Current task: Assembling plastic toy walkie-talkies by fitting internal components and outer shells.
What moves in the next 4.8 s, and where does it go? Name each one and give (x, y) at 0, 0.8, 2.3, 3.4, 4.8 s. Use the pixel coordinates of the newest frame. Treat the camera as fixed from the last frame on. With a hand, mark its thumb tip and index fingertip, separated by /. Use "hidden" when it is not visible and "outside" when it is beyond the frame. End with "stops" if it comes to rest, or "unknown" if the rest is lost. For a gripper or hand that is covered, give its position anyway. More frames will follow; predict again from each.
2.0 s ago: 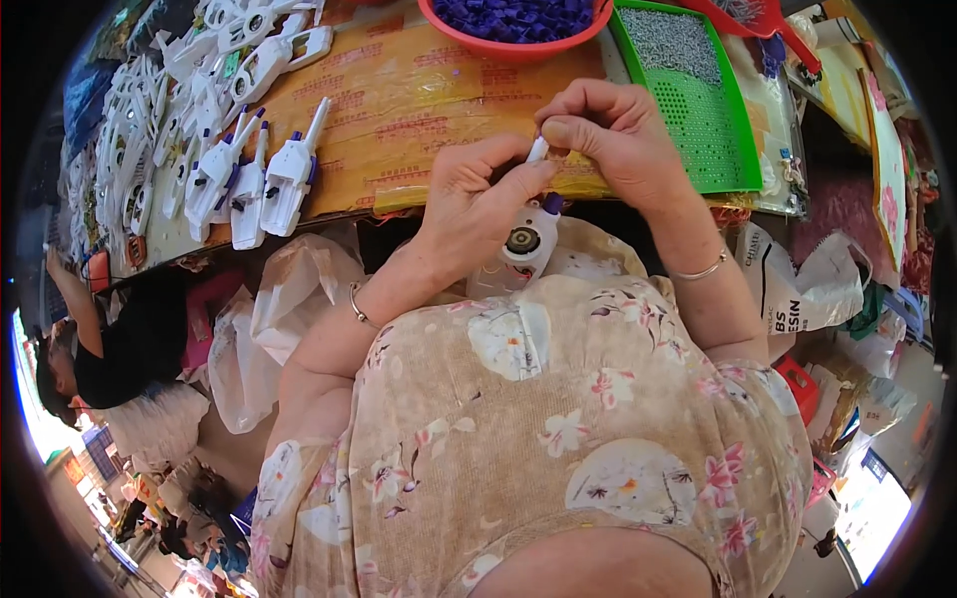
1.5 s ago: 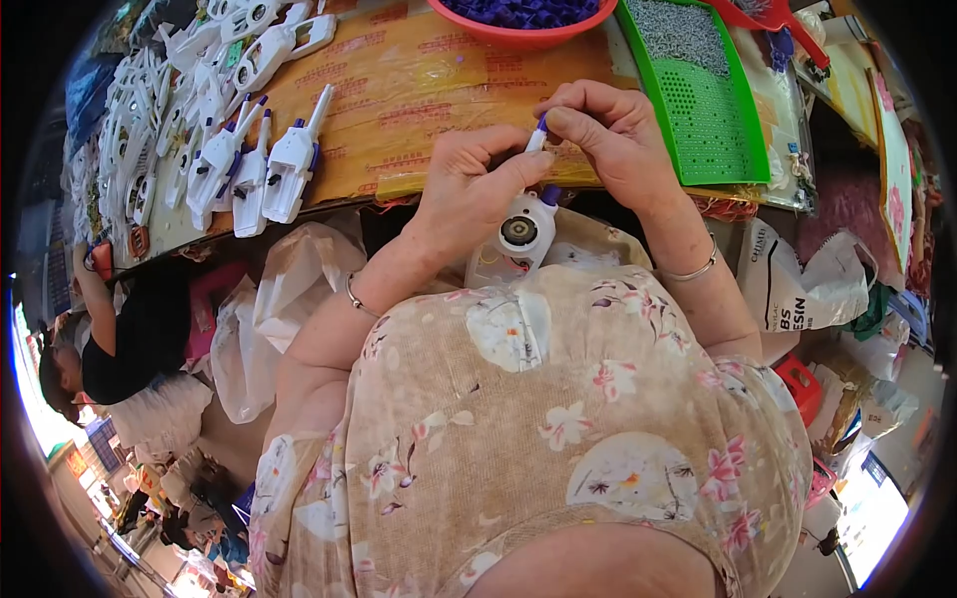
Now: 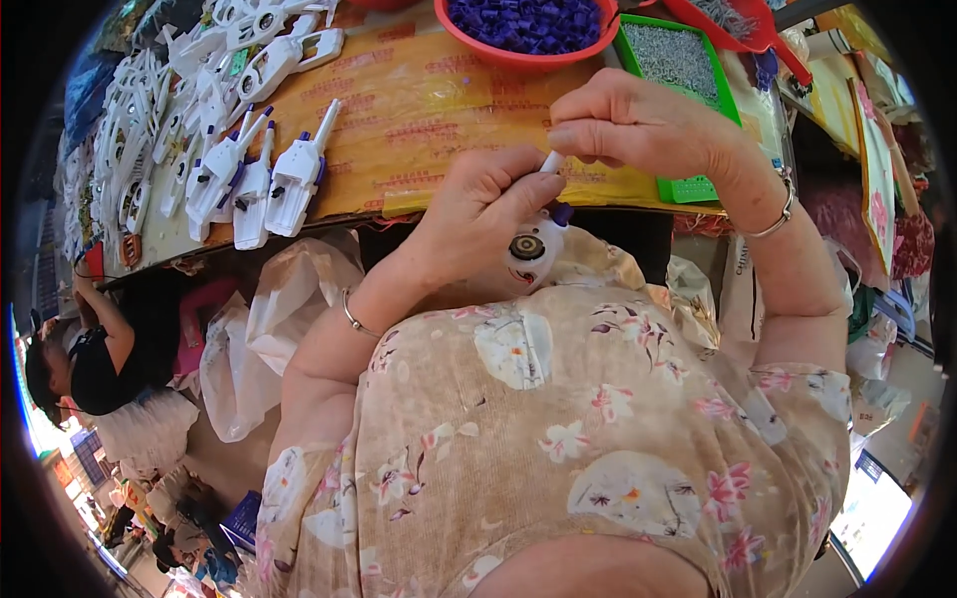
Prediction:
white toy walkie-talkie body: (523, 254) (521, 270) (444, 157) (428, 106) (455, 128)
small purple antenna cap: hidden hidden (377, 76) (339, 30) (364, 44)
purple plastic cover: hidden hidden hidden (507, 45) (514, 125)
left hand: (559, 178)/(559, 194) (552, 200)/(568, 198) (414, 123)/(444, 117) (374, 82)/(403, 54) (433, 107)/(430, 79)
right hand: (552, 145)/(593, 156) (561, 170)/(582, 172) (465, 11)/(482, 4) (521, 8)/(485, 5) (528, 141)/(520, 57)

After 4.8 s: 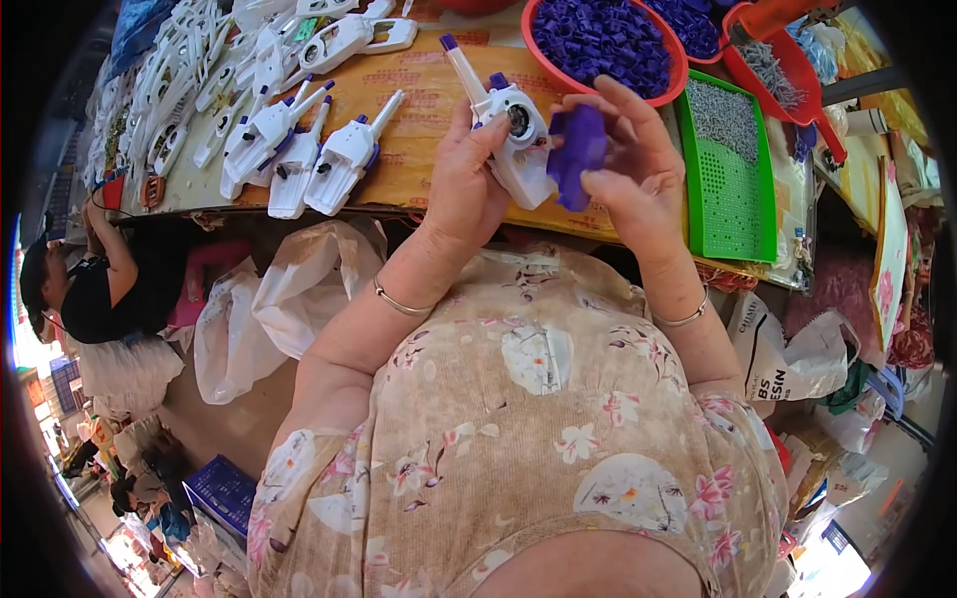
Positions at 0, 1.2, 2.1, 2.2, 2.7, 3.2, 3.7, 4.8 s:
white toy walkie-talkie body: (517, 144) (518, 133) (509, 129) (509, 135) (551, 125) (575, 157) (570, 156) (540, 188)
small purple antenna cap: (449, 42) (461, 41) (388, 85) (379, 97) (536, 75) (676, 87) (658, 102) (625, 132)
purple plastic cover: (577, 154) (540, 145) (521, 150) (519, 153) (555, 144) (582, 176) (568, 171) (533, 209)
left hand: (502, 119)/(503, 91) (479, 107)/(517, 98) (515, 168)/(520, 111) (515, 173)/(515, 112) (563, 181)/(550, 108) (548, 213)/(534, 189) (555, 197)/(551, 157) (517, 189)/(526, 168)
right hand: (587, 172)/(595, 92) (537, 187)/(562, 111) (547, 181)/(555, 139) (542, 189)/(550, 140) (596, 139)/(583, 119) (612, 171)/(599, 125) (578, 175)/(579, 134) (549, 215)/(543, 152)

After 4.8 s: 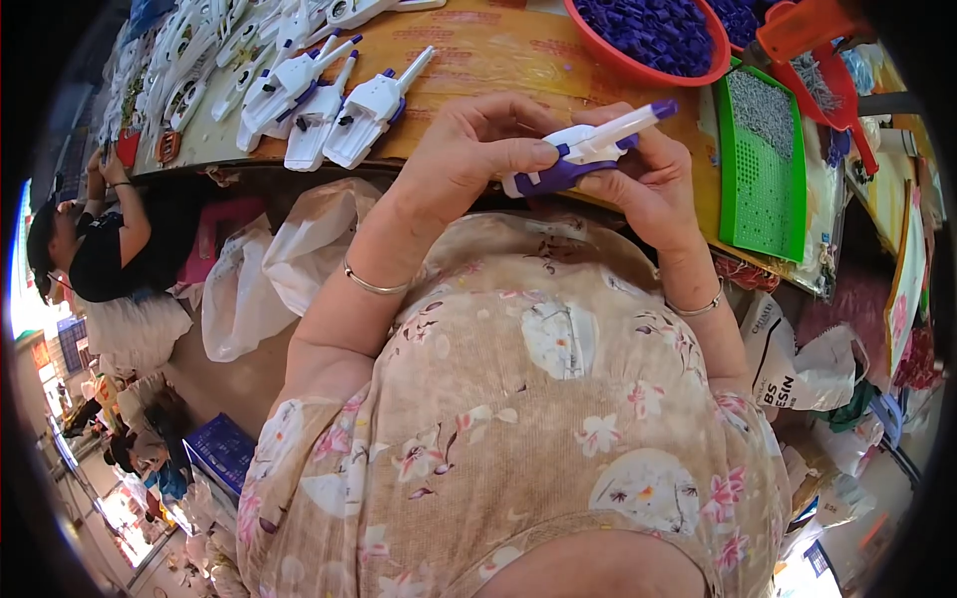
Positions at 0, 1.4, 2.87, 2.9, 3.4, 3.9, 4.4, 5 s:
white toy walkie-talkie body: (571, 157) (568, 197) (568, 174) (564, 176) (330, 97) (341, 68) stops
small purple antenna cap: (664, 109) (577, 88) (606, 67) (602, 67) (401, 28) (409, 18) stops
purple plastic cover: (565, 175) (566, 215) (563, 188) (561, 191) (357, 81) hidden hidden hidden
left hand: (550, 152)/(560, 133) (521, 187)/(520, 171) (549, 201)/(559, 151) (554, 209)/(562, 156) (358, 90)/(347, 59) (363, 17)/outside outside (570, 163)/(634, 158)
right hand: (582, 183)/(580, 117) (576, 200)/(580, 147) (581, 188)/(580, 132) (579, 188)/(577, 135) (597, 153)/(591, 129) (587, 152)/(582, 140) (581, 157)/(577, 144) (655, 122)/(607, 96)

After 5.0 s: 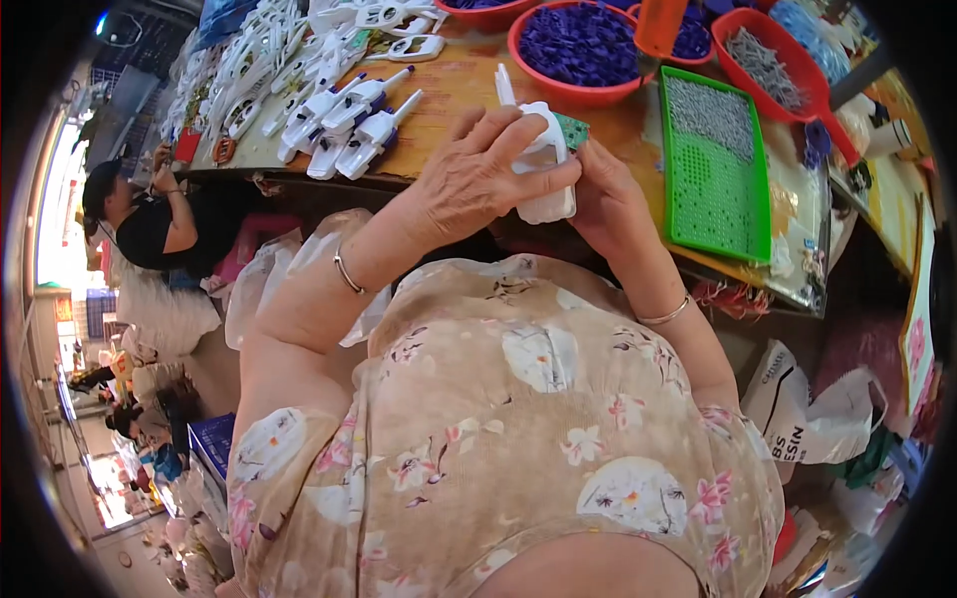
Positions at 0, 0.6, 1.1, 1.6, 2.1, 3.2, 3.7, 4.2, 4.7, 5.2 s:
white front shell with speaker: (538, 161) (541, 157) (514, 174) (522, 178) (503, 202) (503, 219) (501, 223) stops
white back shell with wired circuit board: (559, 167) (559, 163) (587, 160) (578, 161) (551, 172) (554, 204) (556, 212) (562, 214) (558, 215) (553, 230)
left hand: (517, 182)/(570, 171) (550, 176)/(538, 110) (497, 183)/(516, 115) (522, 165)/(524, 121) (511, 166)/(536, 133) (532, 199)/(551, 169) (529, 198)/(551, 181) (534, 199)/(553, 187) (534, 198)/(552, 187) (533, 208)/(551, 199)
right hand: (589, 138)/(553, 124) (559, 169)/(566, 131) (608, 165)/(621, 141) (609, 173)/(616, 144) (591, 180)/(584, 155) (578, 187)/(575, 164) (600, 161)/(592, 156) (607, 168)/(602, 154) (601, 193)/(602, 190) (605, 208)/(589, 195)

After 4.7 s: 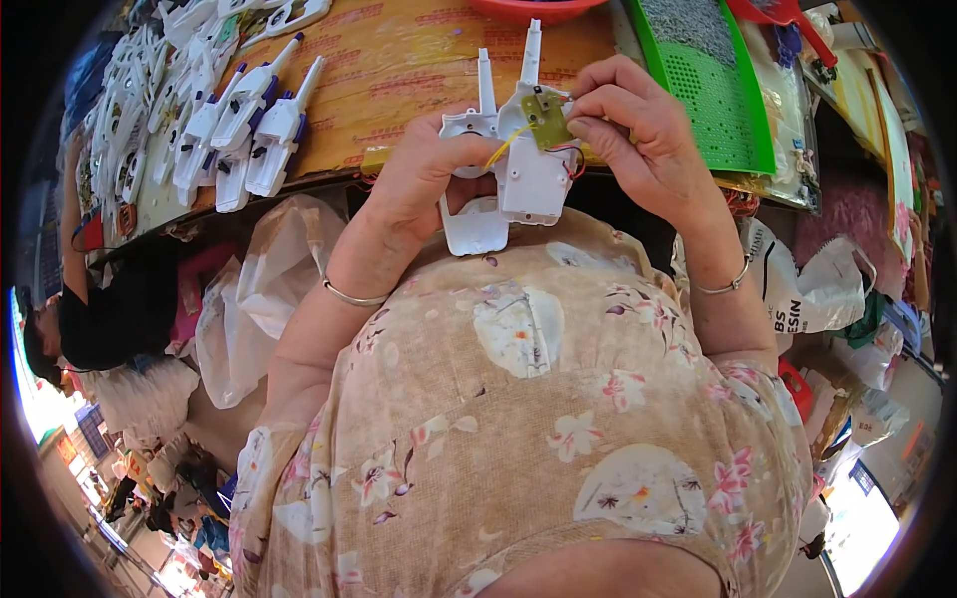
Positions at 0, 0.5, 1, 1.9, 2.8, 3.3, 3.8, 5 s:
white front shell with speaker: (473, 182) (471, 192) (471, 186) (481, 197) (485, 196) (490, 198) (483, 197) (475, 205)
white back shell with wired circuit board: (534, 157) (534, 177) (531, 157) (541, 180) (545, 172) (541, 184) stops
left hand: (500, 143)/(514, 122) (503, 156)/(517, 138) (499, 150)/(516, 128) (515, 167)/(528, 147) (519, 162)/(530, 136) (524, 175)/(539, 135) (511, 165)/(527, 127) (505, 148)/(525, 123)
right hand: (582, 121)/(583, 117) (591, 137)/(571, 126) (600, 123)/(592, 112) (581, 128)/(545, 120) (572, 116)/(560, 106) (561, 126)/(558, 112) (547, 140)/(549, 118) (544, 145)/(531, 129)

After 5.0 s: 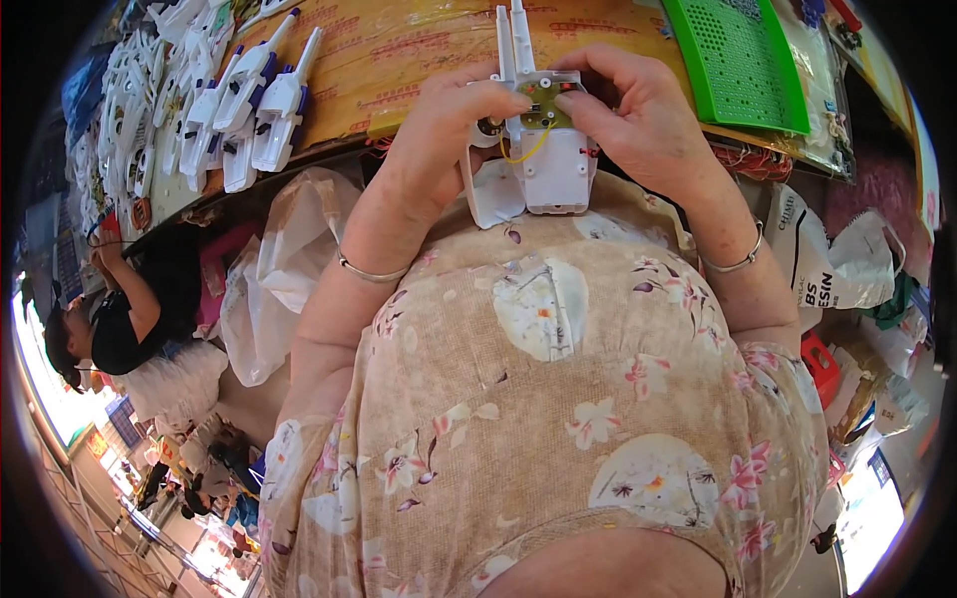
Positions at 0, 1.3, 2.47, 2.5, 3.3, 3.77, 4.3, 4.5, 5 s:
white front shell with speaker: (490, 167) (511, 163) (532, 131) (532, 130) (535, 131) (543, 133) stops
white back shell with wired circuit board: (555, 145) (554, 111) (572, 84) (572, 84) (578, 86) (585, 84) stops
orange electric screwdriver: hidden hidden (807, 10) (804, 7) outside hidden outside outside outside
left hand: (520, 104)/(541, 78) (542, 91)/(549, 69) (554, 58)/(560, 45) (555, 59)/(560, 45) (561, 61)/(568, 42) (570, 59)/(577, 42) (576, 60)/(577, 47) (578, 61)/(582, 48) (581, 60)/(585, 45)

